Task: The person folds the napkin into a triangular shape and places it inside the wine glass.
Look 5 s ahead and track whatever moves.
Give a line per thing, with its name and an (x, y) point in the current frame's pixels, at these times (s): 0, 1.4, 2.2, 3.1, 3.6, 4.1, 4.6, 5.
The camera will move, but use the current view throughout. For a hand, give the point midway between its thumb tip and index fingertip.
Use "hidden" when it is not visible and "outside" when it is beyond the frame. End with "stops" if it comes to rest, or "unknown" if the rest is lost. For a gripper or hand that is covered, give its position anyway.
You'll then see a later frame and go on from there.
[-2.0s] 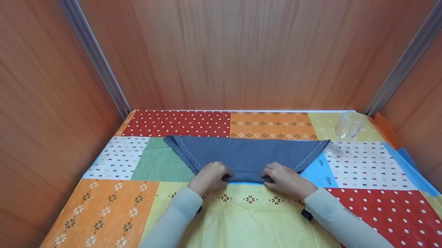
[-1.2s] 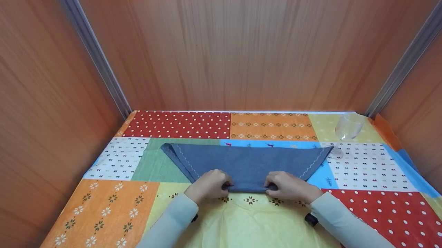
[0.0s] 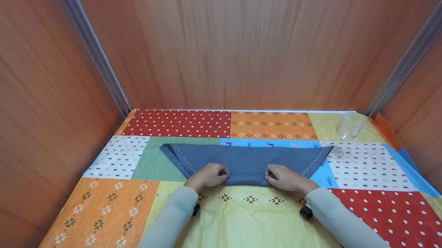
left hand: (225, 177) (220, 186) (223, 187) (224, 176) (221, 172) (221, 171) (220, 173) (221, 177)
right hand: (262, 179) (265, 183) (268, 189) (269, 181) (269, 175) (271, 175) (271, 175) (273, 178)

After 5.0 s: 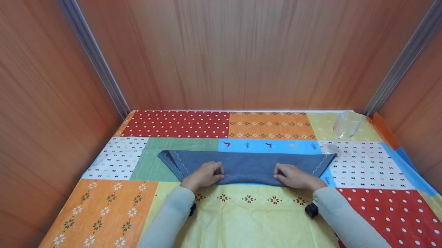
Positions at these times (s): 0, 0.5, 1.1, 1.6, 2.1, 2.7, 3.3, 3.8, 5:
left hand: (219, 177) (220, 183) (218, 183) (220, 190) (218, 188) (218, 180) (218, 173) (218, 173) (218, 178)
right hand: (271, 177) (274, 183) (274, 184) (272, 190) (272, 188) (271, 181) (272, 174) stops

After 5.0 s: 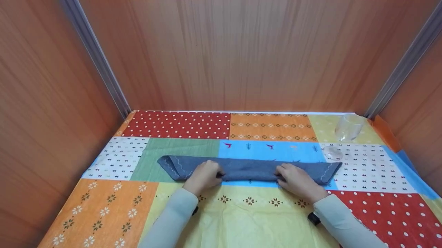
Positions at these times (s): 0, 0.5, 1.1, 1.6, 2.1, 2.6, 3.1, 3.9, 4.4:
gray-blue cloth napkin: (250, 170) (251, 175) stops
left hand: (219, 179) (218, 185) (216, 189) (218, 181) (221, 174) (220, 173) (221, 172) (222, 181) (222, 179)
right hand: (273, 179) (275, 184) (276, 189) (277, 182) (275, 177) (274, 176) (275, 177) (276, 185) (277, 183)

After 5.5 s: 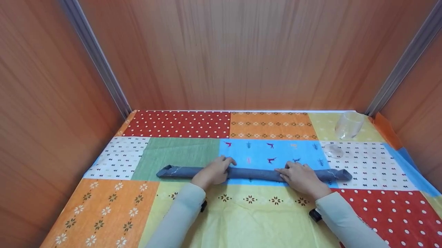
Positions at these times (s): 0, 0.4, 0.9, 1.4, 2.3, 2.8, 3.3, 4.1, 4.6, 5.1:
gray-blue cloth napkin: (253, 174) (255, 174) (255, 175) (255, 174) (256, 166) (259, 152) (263, 140) (264, 149) (265, 150) (265, 154)
left hand: (230, 169) (246, 172) (246, 173) (246, 174) (247, 170) (249, 155) (260, 138) (260, 135) (260, 133) (256, 133)
right hand: (276, 173) (276, 174) (268, 176) (261, 177) (261, 169) (260, 154) (265, 140) (260, 138) (254, 143) (256, 139)

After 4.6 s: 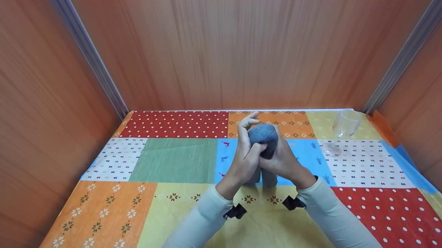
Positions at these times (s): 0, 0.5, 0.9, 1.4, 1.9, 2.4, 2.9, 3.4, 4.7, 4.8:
gray-blue cloth napkin: (263, 150) (263, 153) (260, 155) (258, 155) (245, 154) (231, 152) (219, 152) (213, 153) (204, 155) (204, 155)
clear wine glass: (343, 131) (343, 131) (343, 131) (343, 131) (343, 131) (343, 131) (343, 131) (344, 131) (308, 134) (302, 136)
left hand: (257, 133) (253, 133) (268, 161) (264, 157) (253, 153) (238, 148) (225, 147) (219, 146) (208, 147) (208, 147)
right hand: (252, 142) (254, 139) (252, 142) (253, 139) (278, 134) (308, 145) (334, 145) (332, 136) (300, 140) (293, 142)

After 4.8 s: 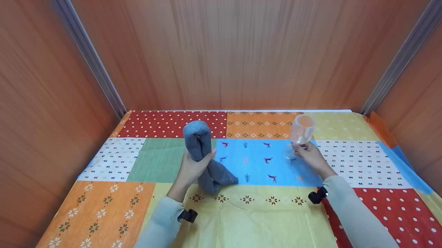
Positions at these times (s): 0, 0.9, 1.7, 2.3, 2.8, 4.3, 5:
gray-blue cloth napkin: (202, 155) (204, 155) (206, 154) (212, 150) (222, 153) (227, 141) (222, 127)
clear wine glass: (300, 136) (257, 150) stops
left hand: (206, 148) (207, 147) (211, 146) (215, 140) (225, 149) (250, 159) (245, 135)
right hand: (291, 143) (250, 159) (255, 158) (277, 128) (255, 135) (252, 131) (256, 128)

